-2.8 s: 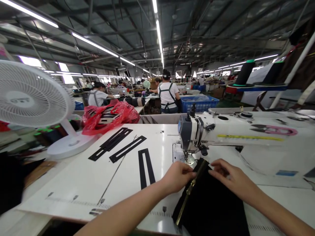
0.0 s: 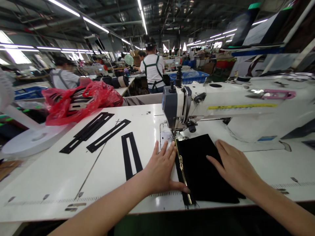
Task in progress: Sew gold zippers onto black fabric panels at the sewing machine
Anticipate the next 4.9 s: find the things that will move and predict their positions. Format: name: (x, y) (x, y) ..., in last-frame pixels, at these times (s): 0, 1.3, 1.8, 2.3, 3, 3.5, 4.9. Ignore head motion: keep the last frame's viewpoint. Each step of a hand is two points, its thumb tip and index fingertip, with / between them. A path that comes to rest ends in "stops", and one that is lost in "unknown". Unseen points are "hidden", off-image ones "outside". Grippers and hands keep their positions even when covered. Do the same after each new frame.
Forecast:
black fabric panel with gold zipper: (204, 170) (206, 171) (202, 172) (201, 170) (205, 157) (204, 155) (205, 152)
black slotted zipper facing strip: (132, 157) (132, 157) (132, 157) (132, 157) (132, 157) (132, 157) (183, 163)
right hand: (209, 155)/(215, 143) (202, 136)/(206, 142) (232, 159)/(226, 148) (205, 161)/(208, 169) (183, 169)/(181, 167) (186, 157)/(176, 145) (188, 160)/(177, 146)

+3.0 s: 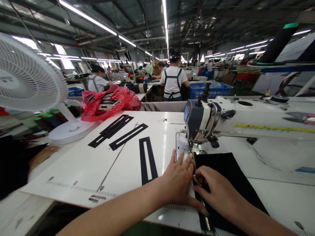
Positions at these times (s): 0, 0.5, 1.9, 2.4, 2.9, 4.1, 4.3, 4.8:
black fabric panel with gold zipper: (226, 178) (225, 176) (226, 172) (229, 172) (228, 176) (224, 162) (224, 158) (223, 158)
black slotted zipper facing strip: (148, 161) (148, 161) (203, 178) (200, 173) (199, 176) (201, 166) (201, 163) (200, 158)
left hand: (210, 210)/(197, 160) (184, 200)/(179, 149) (191, 169)/(193, 166) (190, 170)/(192, 167) (189, 171)/(194, 168) (192, 160)/(195, 160) (194, 158)/(196, 157) (195, 159)/(195, 158)
right hand: (199, 186)/(197, 183) (203, 173)/(193, 159) (205, 178)/(195, 160) (202, 180)/(192, 160) (197, 184)/(191, 161) (205, 169)/(197, 153) stops

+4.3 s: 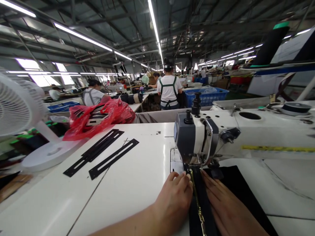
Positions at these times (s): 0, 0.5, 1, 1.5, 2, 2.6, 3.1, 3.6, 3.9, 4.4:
black fabric panel with gold zipper: (232, 187) (231, 188) (232, 190) (230, 188) (232, 191) (229, 180) (230, 176) (230, 174) (230, 181) (226, 186)
black slotted zipper facing strip: (201, 203) (198, 198) (199, 199) (199, 201) (202, 208) (200, 196) (198, 187) stops
left hand: (193, 187)/(195, 184) (193, 189)/(194, 185) (193, 189)/(194, 186) (194, 187)/(194, 185) (193, 196)/(196, 194) (190, 186)/(192, 185) (187, 185)/(191, 181) (193, 189)/(195, 185) (191, 188)/(194, 187) (193, 204)/(196, 198)
right hand: (211, 201)/(197, 177) (211, 204)/(196, 178) (211, 204)/(197, 179) (211, 202)/(195, 180) (218, 216)/(199, 191) (209, 194)/(195, 175) (204, 190)/(195, 176) (202, 178)/(197, 177) (200, 170)/(201, 179) (219, 219)/(201, 201)

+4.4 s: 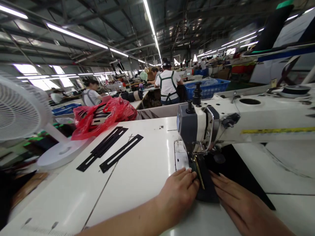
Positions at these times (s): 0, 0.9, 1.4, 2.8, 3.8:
black fabric panel with gold zipper: (229, 170) (229, 161) (230, 160) (231, 157) (231, 155)
black slotted zipper facing strip: (203, 172) (200, 164) (199, 164) stops
left hand: (198, 188)/(201, 183) (198, 172)/(197, 172) (197, 171)/(197, 172) (195, 166)/(194, 168) (194, 166)/(194, 166)
right hand: (223, 200)/(206, 185) (215, 176)/(199, 168) (215, 171)/(200, 168) (212, 164)/(203, 164) (211, 163)/(201, 161)

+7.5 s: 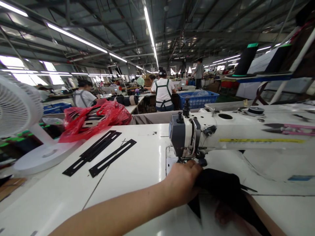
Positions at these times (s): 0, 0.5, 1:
black fabric panel with gold zipper: (224, 191) (220, 207) (211, 167)
black slotted zipper facing strip: (226, 182) (220, 182) (213, 158)
left hand: (195, 184)/(202, 173) (205, 221)/(207, 177) (188, 194)/(194, 172)

